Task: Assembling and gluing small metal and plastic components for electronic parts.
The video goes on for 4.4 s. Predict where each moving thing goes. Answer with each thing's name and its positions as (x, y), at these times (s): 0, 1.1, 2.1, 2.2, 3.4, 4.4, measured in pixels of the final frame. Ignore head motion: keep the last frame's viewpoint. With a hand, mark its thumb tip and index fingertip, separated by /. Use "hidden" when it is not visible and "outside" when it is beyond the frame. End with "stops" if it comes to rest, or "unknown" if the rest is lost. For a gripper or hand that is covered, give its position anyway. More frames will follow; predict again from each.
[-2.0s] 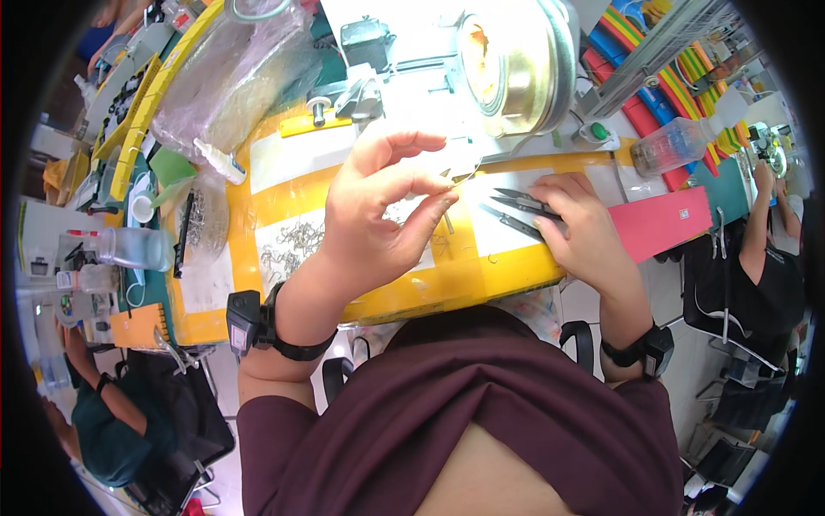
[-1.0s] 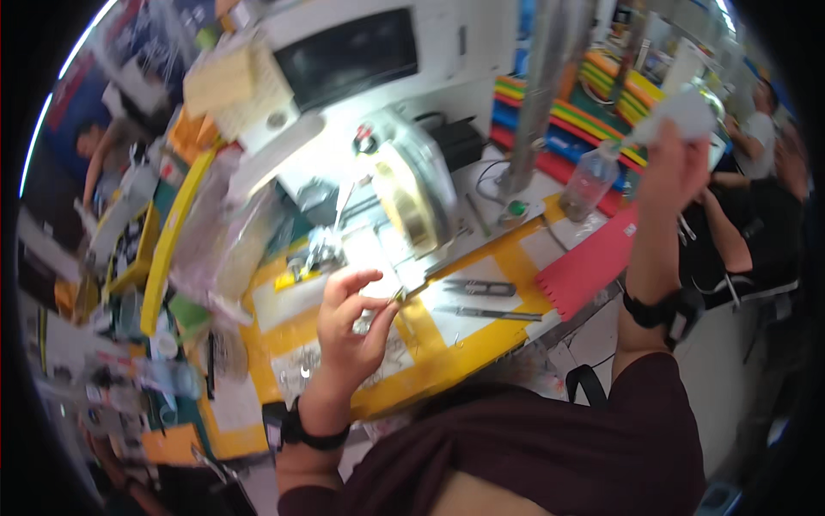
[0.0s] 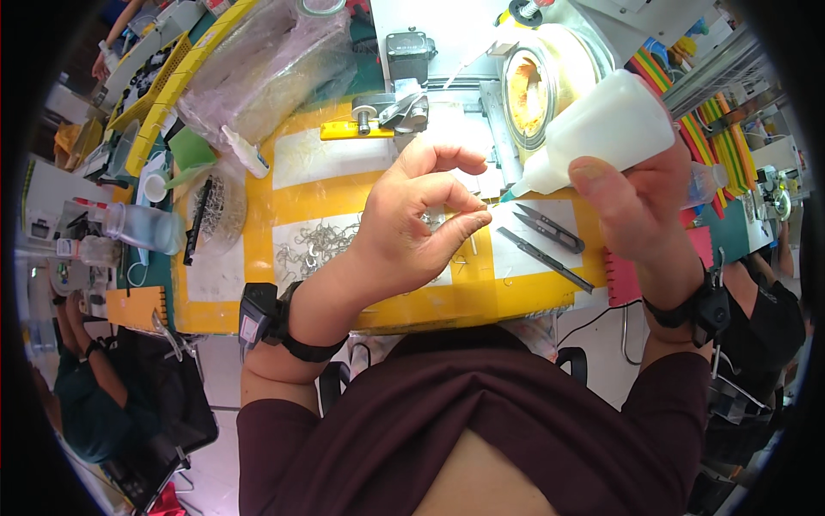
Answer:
white squeeze glue bottle: (601, 132) (749, 158) (645, 149) (645, 146) (754, 189) (741, 162)
long metal tweezers: (547, 261) (547, 261) (547, 261) (547, 261) (547, 261) (563, 255)
left hand: (482, 220)/(474, 215) (464, 193)/(461, 192) (458, 202)/(455, 203) (456, 201)/(454, 202) (461, 196)/(466, 192) (474, 210)/(478, 207)
right hand: (573, 161)/(578, 98) (743, 154)/(750, 154) (642, 175)/(643, 148) (638, 174)/(639, 148) (753, 194)/(755, 180) (600, 270)/(605, 263)

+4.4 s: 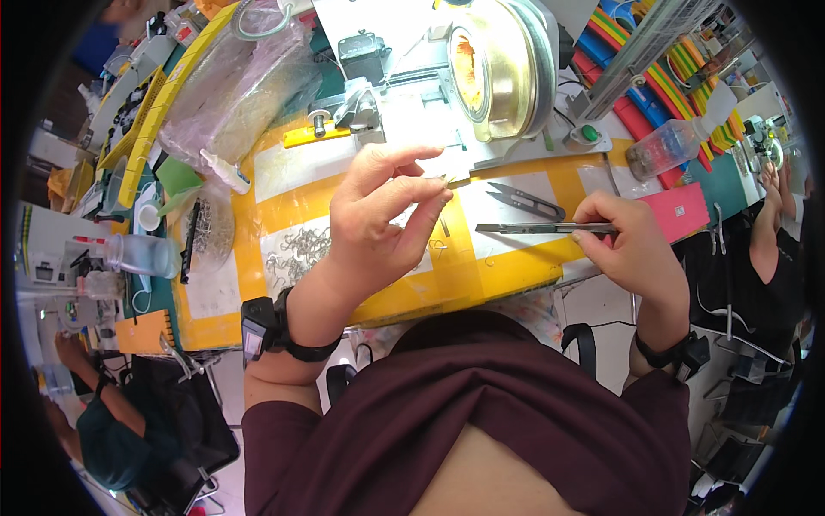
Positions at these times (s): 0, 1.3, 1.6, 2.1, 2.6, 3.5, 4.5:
long metal tweezers: (544, 228) (606, 241) (548, 215) stops
left hand: (440, 191)/(442, 187) (442, 187)/(437, 179) (438, 176)/(434, 161) (435, 164)/(419, 128) (462, 238)/(462, 212) (355, 220)/(349, 221) (438, 246)/(428, 242)
right hand: (585, 239)/(590, 231) (560, 225)/(576, 202) (564, 225)/(530, 222) (618, 26)/(616, 35) (579, 317)/(588, 308) (633, 123)/(642, 109) (729, 233)/(732, 217)

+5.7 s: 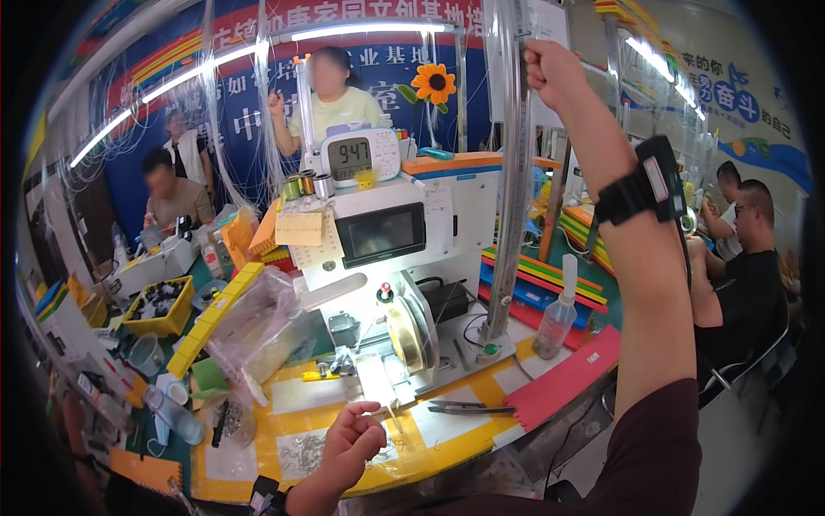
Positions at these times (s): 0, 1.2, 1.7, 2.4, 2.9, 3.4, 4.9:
left hand: (377, 432)/(376, 408) (311, 457)/(305, 439) (405, 378)/(398, 346) (298, 452)/(286, 422) (292, 470)/(281, 453) (400, 460)/(402, 448) (338, 364)/(333, 366)
right hand: (525, 43)/(532, 52) (503, 303)/(501, 307) (449, 326)/(446, 328) (471, 405)/(473, 406) (439, 448)/(436, 445) (412, 452)/(410, 441) (438, 439)/(445, 440)

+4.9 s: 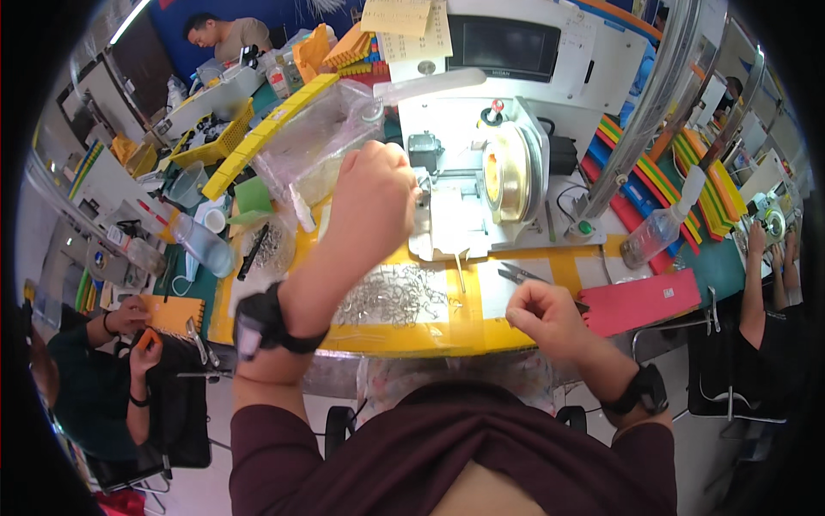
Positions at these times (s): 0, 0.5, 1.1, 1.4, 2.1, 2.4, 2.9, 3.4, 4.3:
yellow-handled machine lever: hidden hidden (380, 196) (389, 211) (394, 254) (407, 217) stops
left hand: (417, 184)/(411, 186) (392, 215)/(396, 224) (379, 233)/(361, 190) (398, 239)/(375, 187) (389, 226)/(373, 187) (410, 258)/(401, 216) (402, 188)/(387, 197) (380, 193)/(388, 198) (418, 212)/(416, 200)
right hand: (506, 312)/(513, 316) (445, 225)/(448, 233) (435, 172)/(438, 179) (431, 167)/(433, 174) (426, 263)/(420, 209) (459, 357)/(438, 296) (467, 354)/(451, 341) (478, 347)/(468, 338) (440, 187)/(441, 188)

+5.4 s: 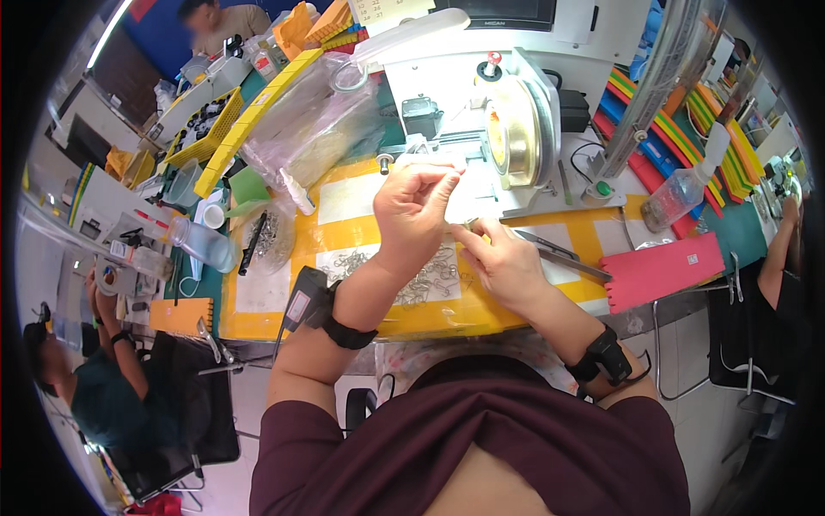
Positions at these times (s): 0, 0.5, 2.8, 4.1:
thin wooden stick: (480, 232) (525, 233) (462, 232) (462, 232)
left hand: (450, 179)/(450, 177) (457, 183)/(458, 181) (358, 159)/(338, 138) (311, 439)/(245, 437)
right hand: (467, 258)/(456, 228) (514, 237)/(512, 220) (491, 278)/(489, 267) (507, 274)/(502, 260)

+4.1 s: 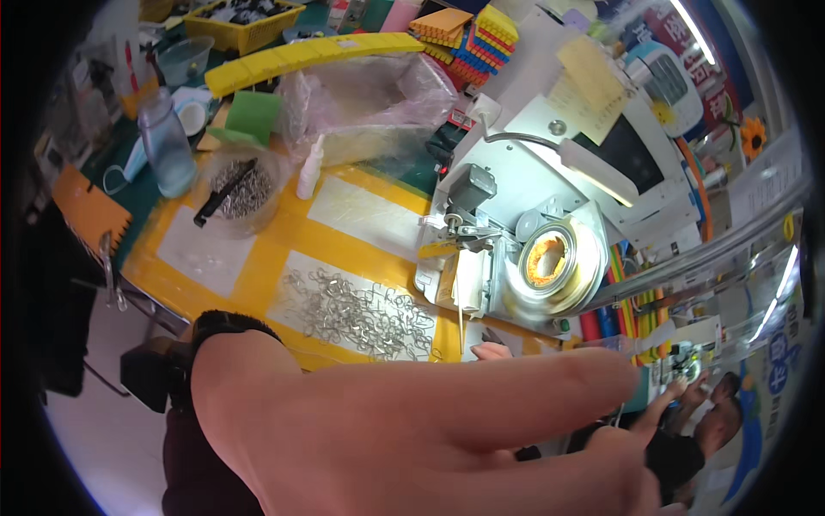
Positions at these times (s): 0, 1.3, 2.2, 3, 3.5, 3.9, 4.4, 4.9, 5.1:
left hand: outside outside (469, 432)/(474, 426) (437, 428)/(441, 422) (434, 425)/(438, 420) (432, 423)/(440, 420) (432, 423)/(442, 421) (427, 425)/(441, 423) (421, 424)/(439, 423)
right hand: (473, 360)/(479, 349) (482, 355)/(485, 341) (478, 356)/(481, 348) (469, 368)/(481, 375) (470, 372)/(480, 377) (461, 363)/(468, 366) stops

